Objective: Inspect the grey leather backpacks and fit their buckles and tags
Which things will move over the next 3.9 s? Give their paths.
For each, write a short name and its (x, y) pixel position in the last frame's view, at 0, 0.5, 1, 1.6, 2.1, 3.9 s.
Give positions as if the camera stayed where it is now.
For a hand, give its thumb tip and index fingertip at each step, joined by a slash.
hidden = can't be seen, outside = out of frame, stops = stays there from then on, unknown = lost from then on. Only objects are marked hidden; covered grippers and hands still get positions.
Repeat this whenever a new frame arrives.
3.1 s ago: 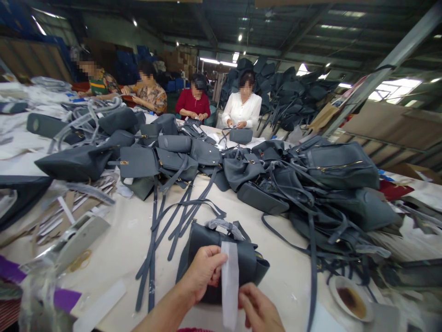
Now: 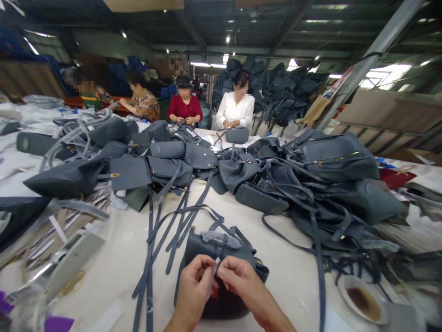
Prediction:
white paper strip: (215, 271) (208, 285) (210, 276) (210, 290) (209, 278) (218, 294)
left hand: (214, 266)/(214, 269) (212, 267)/(208, 274) (208, 270)/(206, 278) (214, 276)/(211, 276) (209, 278)/(193, 271) (199, 275)/(198, 264)
right hand: (217, 268)/(225, 280) (210, 271)/(215, 284) (209, 272)/(211, 274) (207, 273)/(215, 281) (214, 277)/(211, 260) (216, 296)/(208, 279)

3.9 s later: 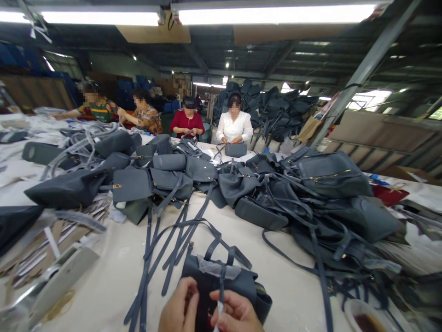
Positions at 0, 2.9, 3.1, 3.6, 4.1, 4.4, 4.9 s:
grey leather backpack: (222, 290) (233, 274) (239, 285) (244, 288) (257, 271) (256, 275) (246, 295)
left hand: (200, 291)/(199, 280) (196, 254)/(198, 260) (209, 281)/(207, 288) unknown
right hand: (217, 315)/(209, 297) (262, 297)/(258, 275) (267, 298)/(262, 277) (266, 240)/(267, 237) (271, 232)/(267, 236) (274, 243)/(272, 248) (264, 322)/(251, 315)

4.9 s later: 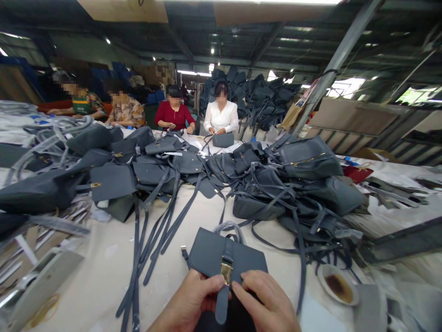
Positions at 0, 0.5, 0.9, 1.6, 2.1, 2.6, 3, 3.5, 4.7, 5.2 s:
grey leather backpack: (227, 277) (232, 287) (229, 283) (229, 283) (227, 282) stops
left hand: (229, 279)/(228, 276) (230, 294)/(227, 286) (210, 325)/(204, 321) (226, 316)/(229, 317) (224, 319)/(228, 326) (215, 292)/(219, 305) (213, 286)/(214, 301) (210, 286)/(212, 298) (213, 294)/(223, 302) (210, 280)/(215, 291)
right hand: (242, 299)/(231, 294) (249, 297)/(228, 301) (243, 282)/(229, 275) (239, 290)/(232, 281) (237, 294)/(232, 292) (236, 287)/(232, 282) (236, 288)/(234, 280) (232, 288)/(231, 281) (229, 300)/(235, 298) (222, 295)/(227, 290)

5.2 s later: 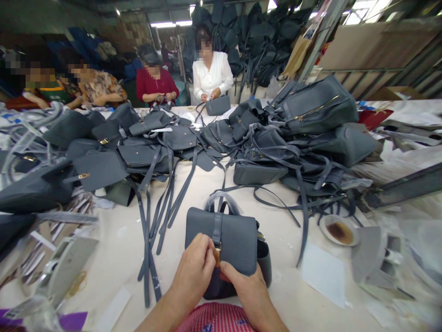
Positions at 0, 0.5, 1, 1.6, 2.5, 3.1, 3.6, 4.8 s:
grey leather backpack: (224, 251) (223, 252) (224, 250) (223, 256) (221, 257) (223, 256) (220, 262) (218, 255)
left hand: (208, 249)/(213, 258) (203, 242)/(205, 247) (193, 272)/(183, 300) (186, 280)/(199, 283) (204, 286)/(209, 302) (178, 263)/(185, 244) (192, 228)/(202, 226) (219, 283)/(220, 273)
right hand: (221, 260)/(227, 254) (223, 260)/(227, 250) (226, 260)/(223, 243) (230, 268)/(224, 248) (224, 269)/(224, 244) (229, 271)/(226, 242) (246, 270)/(238, 245) (236, 251)/(244, 244)

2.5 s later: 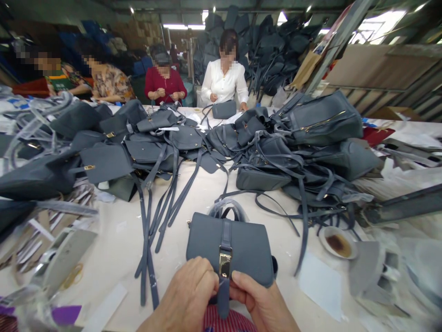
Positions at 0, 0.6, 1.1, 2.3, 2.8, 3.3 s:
left hand: (211, 286)/(216, 302) (186, 261)/(194, 242) (202, 227)/(212, 226) (224, 284)/(225, 274) (230, 282)/(227, 280) (219, 289)/(221, 301)
right hand: (233, 270)/(231, 245) (239, 273)/(234, 244) (251, 274)/(244, 248) (243, 254)/(250, 247) (245, 262)/(251, 254) (248, 260)/(254, 253)

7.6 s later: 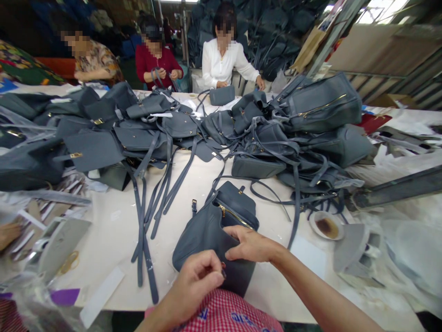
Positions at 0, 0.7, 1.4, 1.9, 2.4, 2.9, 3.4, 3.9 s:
left hand: (213, 262)/(209, 276) (249, 255)/(242, 254) (256, 257)/(269, 258) (260, 258)/(260, 270) (257, 270)/(257, 278) (256, 271)/(256, 279) (260, 259)/(254, 265) (264, 266)/(256, 269)
right hand: (230, 258)/(221, 251) (203, 276)/(201, 261) (264, 269)/(257, 258) (281, 262)/(270, 263) (267, 272)/(268, 278) (268, 272)/(268, 282) (273, 272)/(267, 277) (264, 244)/(251, 246)

